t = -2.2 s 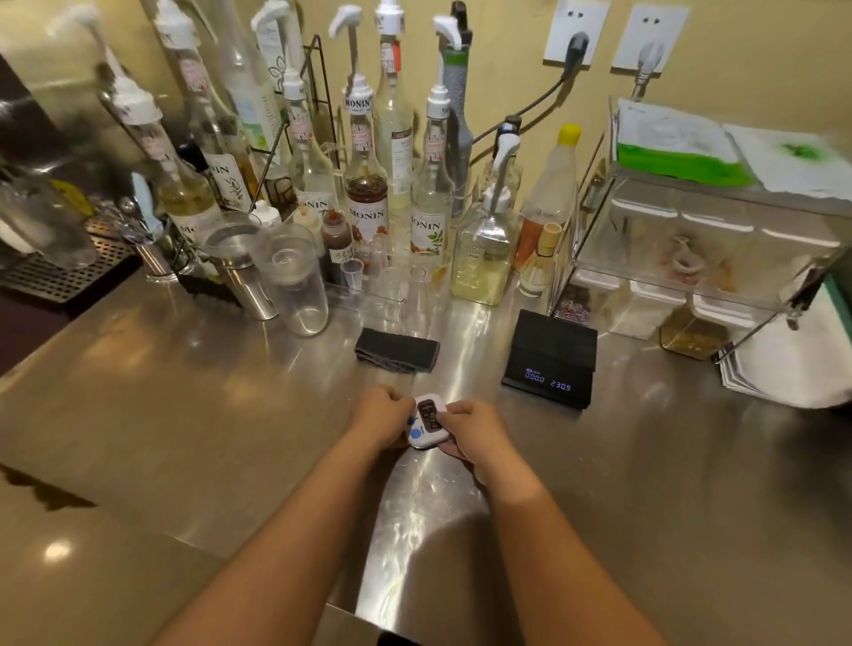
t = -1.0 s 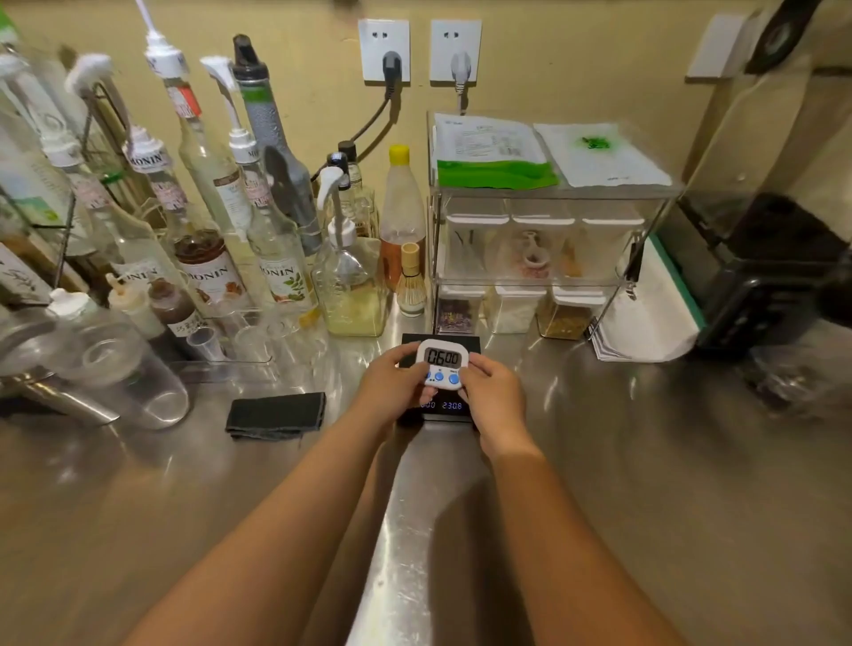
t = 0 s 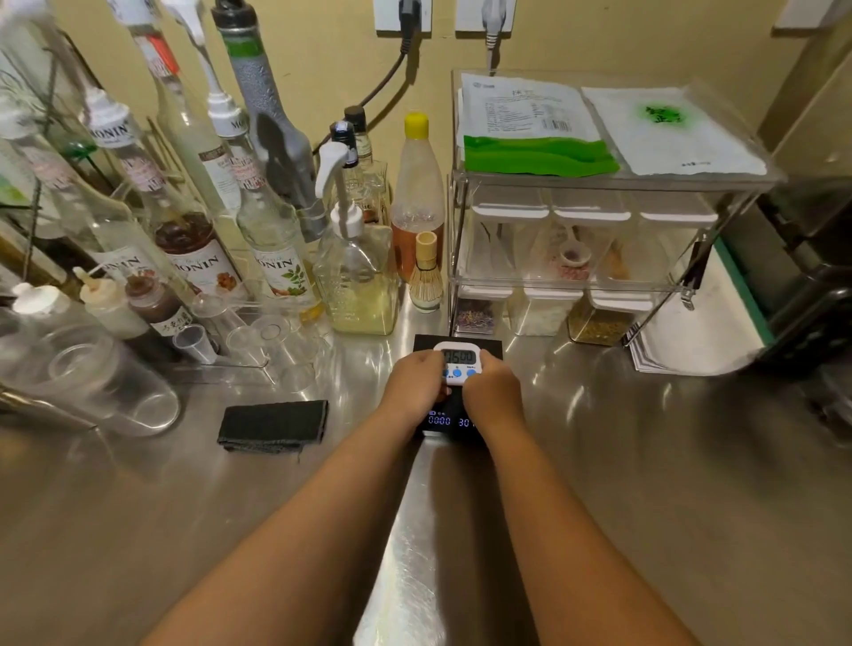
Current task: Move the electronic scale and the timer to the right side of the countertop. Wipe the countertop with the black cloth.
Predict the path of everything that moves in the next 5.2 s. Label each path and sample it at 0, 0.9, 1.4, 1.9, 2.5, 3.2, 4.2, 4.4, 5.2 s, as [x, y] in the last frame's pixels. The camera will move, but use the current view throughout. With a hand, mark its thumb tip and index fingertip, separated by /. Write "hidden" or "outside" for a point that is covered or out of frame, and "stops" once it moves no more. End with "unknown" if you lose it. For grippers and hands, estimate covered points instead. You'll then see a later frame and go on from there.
folded black cloth: [273, 425] [282, 424] [278, 426] [254, 427] [211, 408] [313, 518] [462, 525] [559, 531] [528, 533]
left hand: [435, 363]/[453, 372] [252, 436]/[256, 413] [221, 446]/[243, 415] [225, 395]/[233, 375] [198, 404]/[211, 387] [247, 506]/[227, 455] [298, 523]/[289, 497] [299, 524]/[287, 493] [301, 535]/[307, 492]
right hand: [473, 382]/[463, 362] [311, 417]/[317, 411] [295, 423]/[303, 398] [239, 422]/[252, 391] [186, 361]/[180, 374] [385, 486]/[403, 455] [423, 527]/[438, 476] [516, 525]/[531, 479] [485, 533]/[496, 485]

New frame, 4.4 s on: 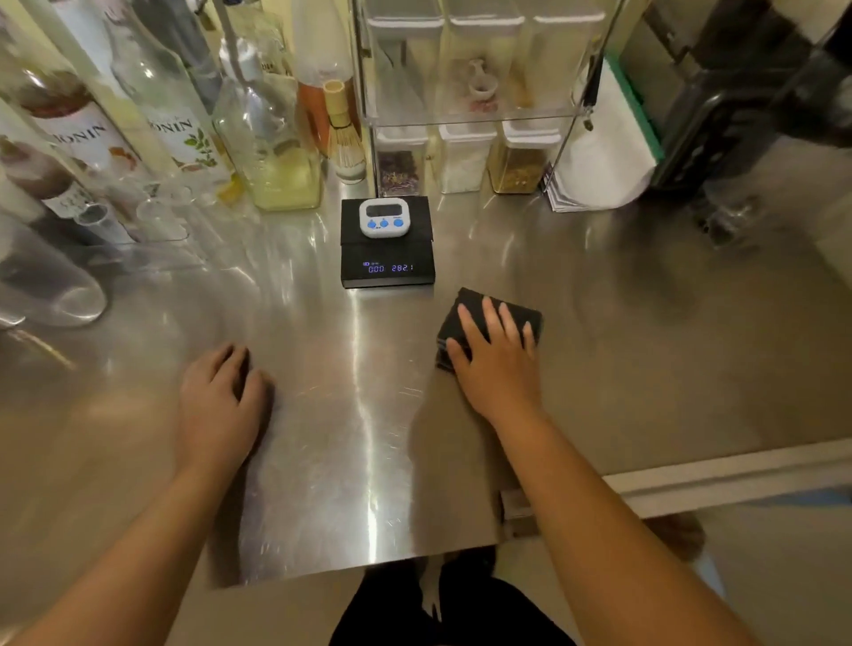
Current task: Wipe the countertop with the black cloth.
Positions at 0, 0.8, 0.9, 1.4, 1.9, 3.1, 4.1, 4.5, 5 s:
folded black cloth: [489, 334] [462, 338] [402, 351] [325, 366] [510, 326] [344, 403] [571, 364] [640, 355] [457, 330]
left hand: [255, 371]/[239, 353] [257, 373]/[257, 343] [255, 372]/[255, 342] [274, 361]/[274, 331] [359, 369]/[358, 338] [280, 366]/[272, 327] [288, 384]/[284, 353] stops
right hand: [453, 340]/[465, 305] [427, 349]/[434, 314] [366, 365]/[370, 326] [287, 401]/[285, 369] [474, 330]/[485, 296] [300, 428]/[296, 381] [533, 366]/[548, 329] [599, 346]/[620, 320] [417, 334]/[427, 297]

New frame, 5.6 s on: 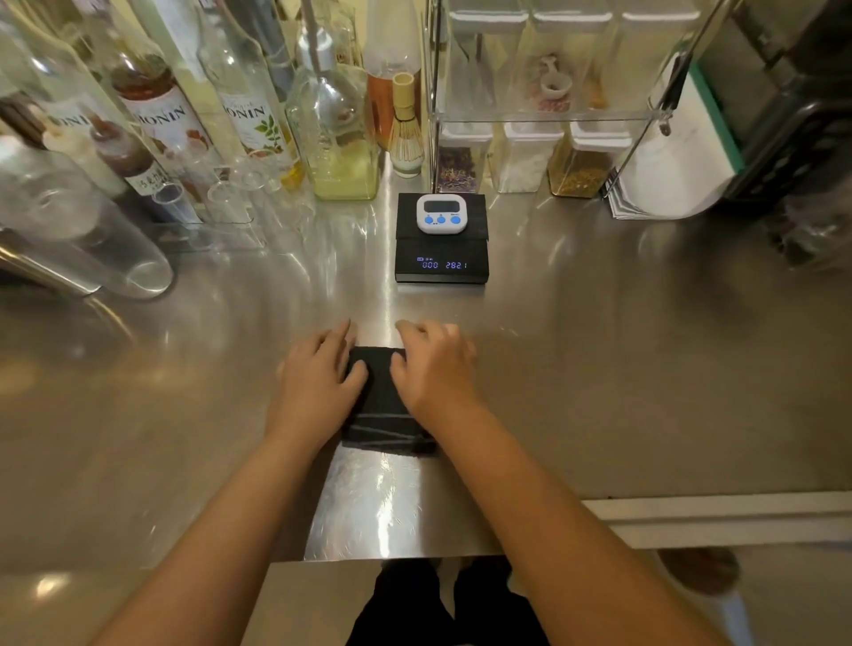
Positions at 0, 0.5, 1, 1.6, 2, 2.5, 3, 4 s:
folded black cloth: [387, 401] [391, 399] [421, 206] outside [404, 30] [337, 155] [288, 272] [282, 275]
left hand: [357, 357]/[345, 320] [361, 349]/[357, 347] [326, 138]/[366, 141] outside outside [310, 15]/[303, 54] [247, 243]/[245, 230] [244, 266]/[232, 257]
right hand: [397, 350]/[402, 329] [417, 360]/[430, 364] [482, 151]/[458, 147] outside outside [326, 99]/[303, 106] [310, 272]/[295, 246] [314, 263]/[318, 250]

